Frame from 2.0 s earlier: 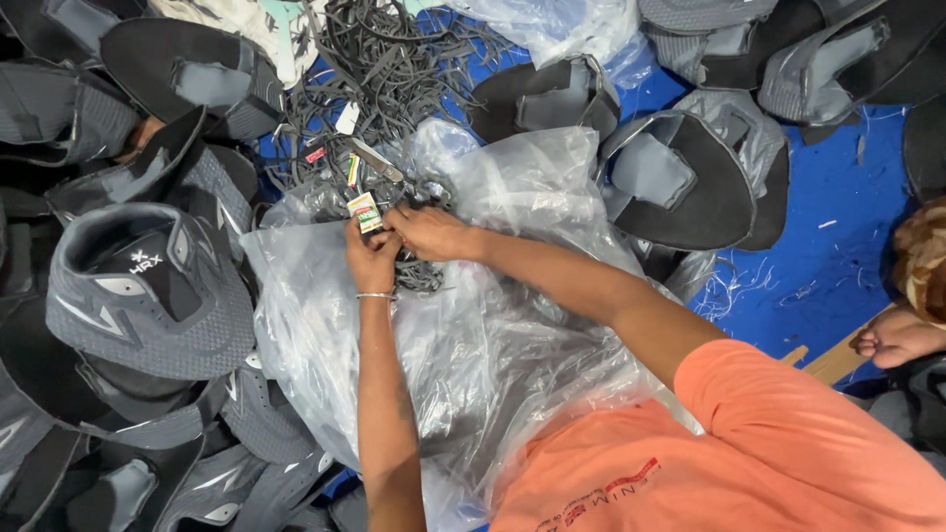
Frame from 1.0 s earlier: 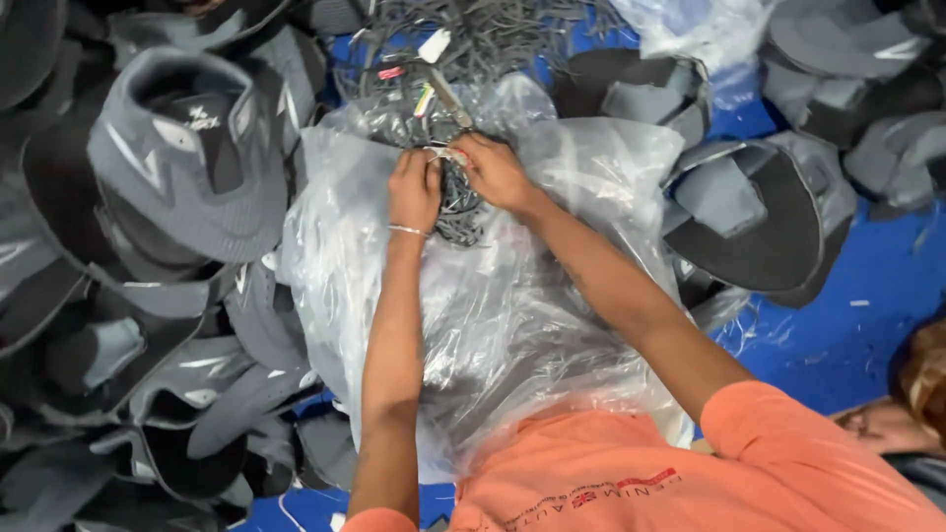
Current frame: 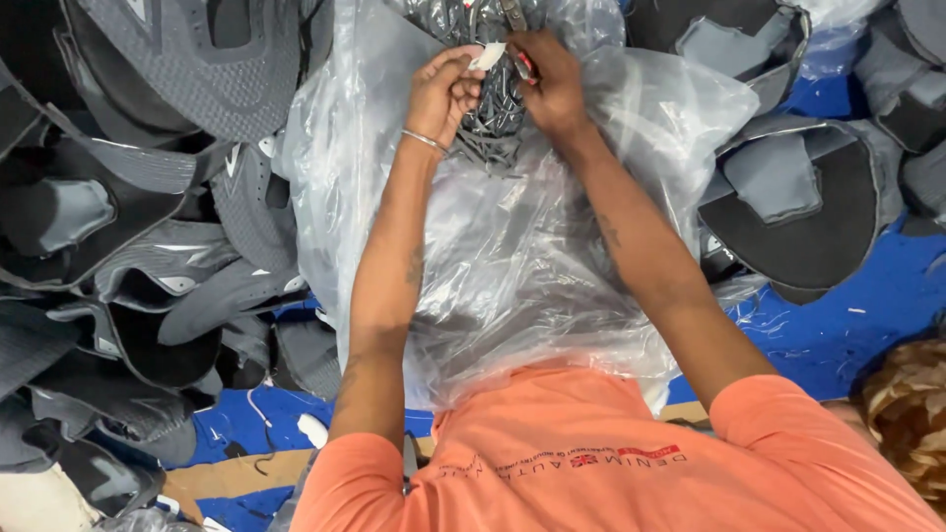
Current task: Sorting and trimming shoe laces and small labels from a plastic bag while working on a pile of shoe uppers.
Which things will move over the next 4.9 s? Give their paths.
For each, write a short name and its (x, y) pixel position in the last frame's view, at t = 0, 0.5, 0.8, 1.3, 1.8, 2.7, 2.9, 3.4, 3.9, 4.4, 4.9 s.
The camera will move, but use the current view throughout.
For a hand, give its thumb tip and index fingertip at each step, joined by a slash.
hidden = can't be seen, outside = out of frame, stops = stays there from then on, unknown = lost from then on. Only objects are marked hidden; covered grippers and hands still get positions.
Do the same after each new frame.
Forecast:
white and green printed sachet: (489, 56) (492, 58) (506, 66) (490, 47) (504, 68) (544, 123) hidden hidden hidden (537, 99) (537, 94)
small red sachet: (525, 64) (528, 63) (554, 33) hidden hidden (489, 63) (503, 65) (503, 64) (497, 60) (514, 47) (513, 41)
left hand: (461, 54)/(478, 50) (472, 67)/(480, 54) (480, 76)/(489, 69) (485, 63)/(486, 48) (502, 76)/(506, 47) (475, 61)/(472, 61) (491, 63)/(489, 62) (497, 70)/(491, 63) (499, 78)/(498, 69) (538, 88)/(513, 48) (529, 92)/(514, 48)
right hand: (525, 77)/(513, 38) (516, 60)/(509, 24) (534, 19)/(520, 4) (503, 49)/(500, 48) (494, 83)/(487, 87) (505, 75)/(504, 59) (513, 65)/(510, 57) (505, 70)/(506, 72) (511, 61)/(505, 73) (553, 27)/(527, 22) (542, 30)/(524, 20)

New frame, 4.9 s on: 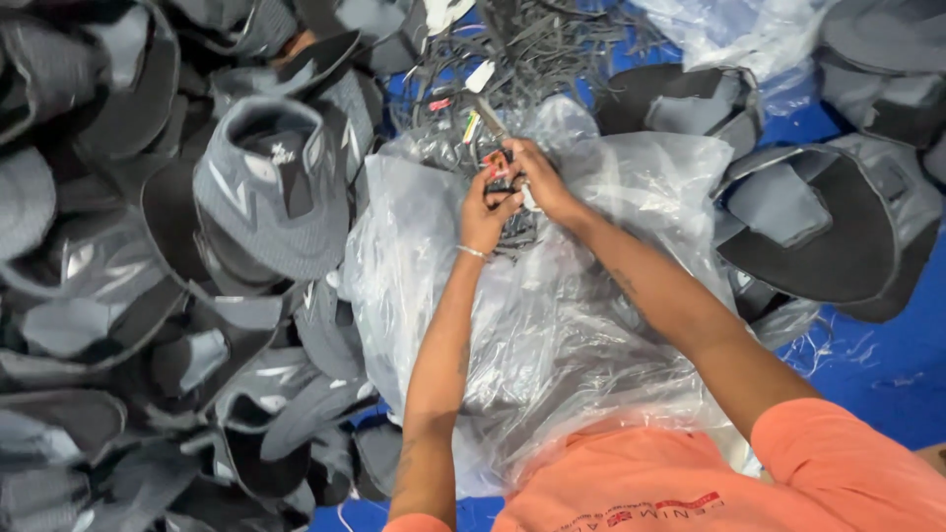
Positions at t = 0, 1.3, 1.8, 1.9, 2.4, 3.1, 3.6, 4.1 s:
white and green printed sachet: (528, 197) hidden (496, 181) (498, 186) (497, 190) (527, 169) (521, 175) (522, 179)
small red sachet: (497, 164) (476, 154) (452, 148) (456, 151) (469, 154) (504, 177) stops
left hand: (519, 198)/(499, 169) (493, 179)/(477, 152) (479, 185)/(453, 152) (481, 185)/(454, 152) (493, 196)/(473, 154) (498, 186)/(497, 180) stops
right hand: (517, 151)/(503, 147) (489, 161)/(487, 152) (506, 208)/(493, 163) (500, 220)/(491, 161) (501, 201)/(498, 179) (517, 171)/(516, 159) (513, 179)/(514, 170) (512, 184)/(511, 173)

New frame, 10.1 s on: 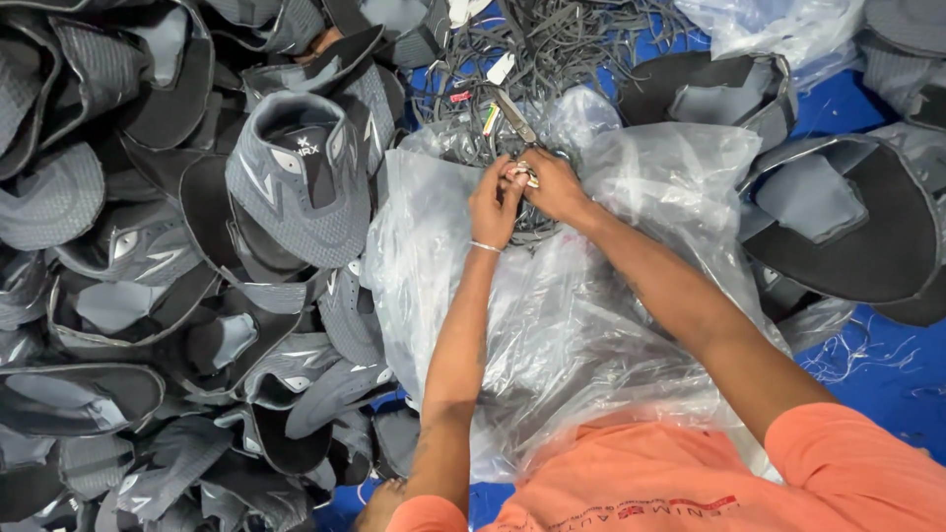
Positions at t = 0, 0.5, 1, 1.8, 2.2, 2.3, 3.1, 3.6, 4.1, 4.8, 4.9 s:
left hand: (522, 177)/(515, 162) (528, 184)/(515, 157) (527, 178)/(510, 151) (480, 167)/(481, 157) (480, 165)/(491, 157) (480, 164)/(491, 157) (490, 166)/(489, 157) (497, 168)/(501, 167) (477, 164)/(480, 160) (487, 180)/(493, 167) (496, 183)/(503, 171)

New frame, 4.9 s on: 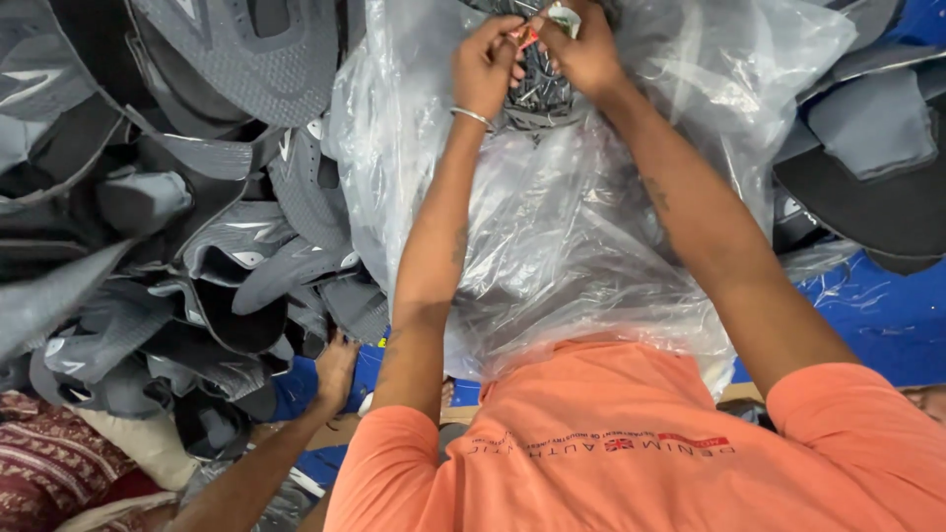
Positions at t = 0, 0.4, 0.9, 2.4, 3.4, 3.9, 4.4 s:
white and green printed sachet: (563, 18) (548, 32) (569, 16) (524, 16) (515, 35) (513, 20) (521, 36)
small red sachet: (528, 37) (511, 8) outside stops
left hand: (510, 40)/(520, 24) (523, 64)/(526, 38) (540, 34)/outside (528, 30)/(517, 19) (519, 28)/(518, 18) (505, 16)/outside (510, 19)/(511, 3)
right hand: (534, 21)/(537, 32) (530, 48)/(528, 50) (551, 8)/(544, 5) (544, 11)/(537, 14) (534, 31)/(526, 27) (549, 17)/(539, 17) (550, 2)/(539, 17)

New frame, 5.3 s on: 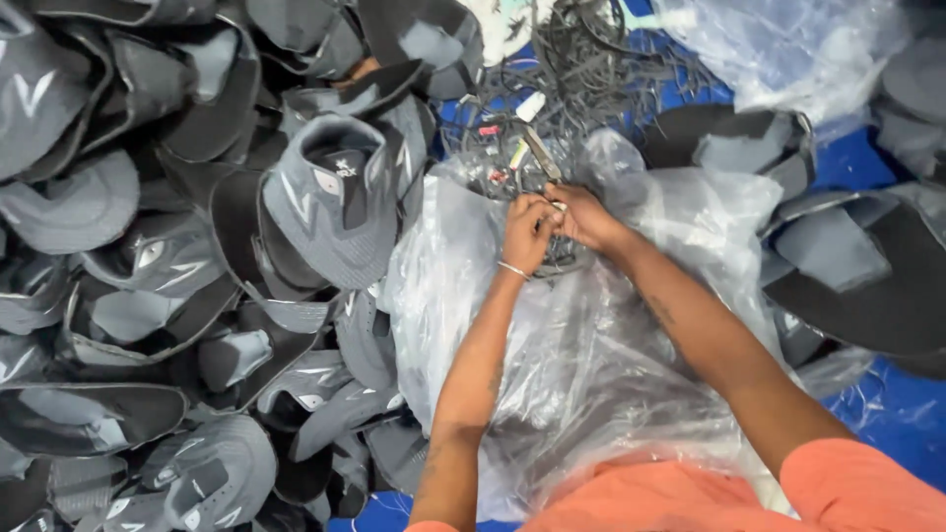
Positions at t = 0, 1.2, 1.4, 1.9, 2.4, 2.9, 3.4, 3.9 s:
white and green printed sachet: (556, 208) (550, 208) (555, 210) (532, 194) (532, 195) (537, 198) (538, 201) (525, 194)
left hand: (557, 218)/(555, 213) (528, 203)/(535, 199) (537, 208)/(539, 196) (517, 206)/(522, 195) (517, 206)/(523, 196) (522, 206)/(525, 197) (524, 208)/(527, 201) (511, 204)/(516, 196)
right hand: (555, 188)/(549, 198) (545, 181)/(533, 190) (548, 185)/(534, 195) (540, 202)/(537, 194) stops

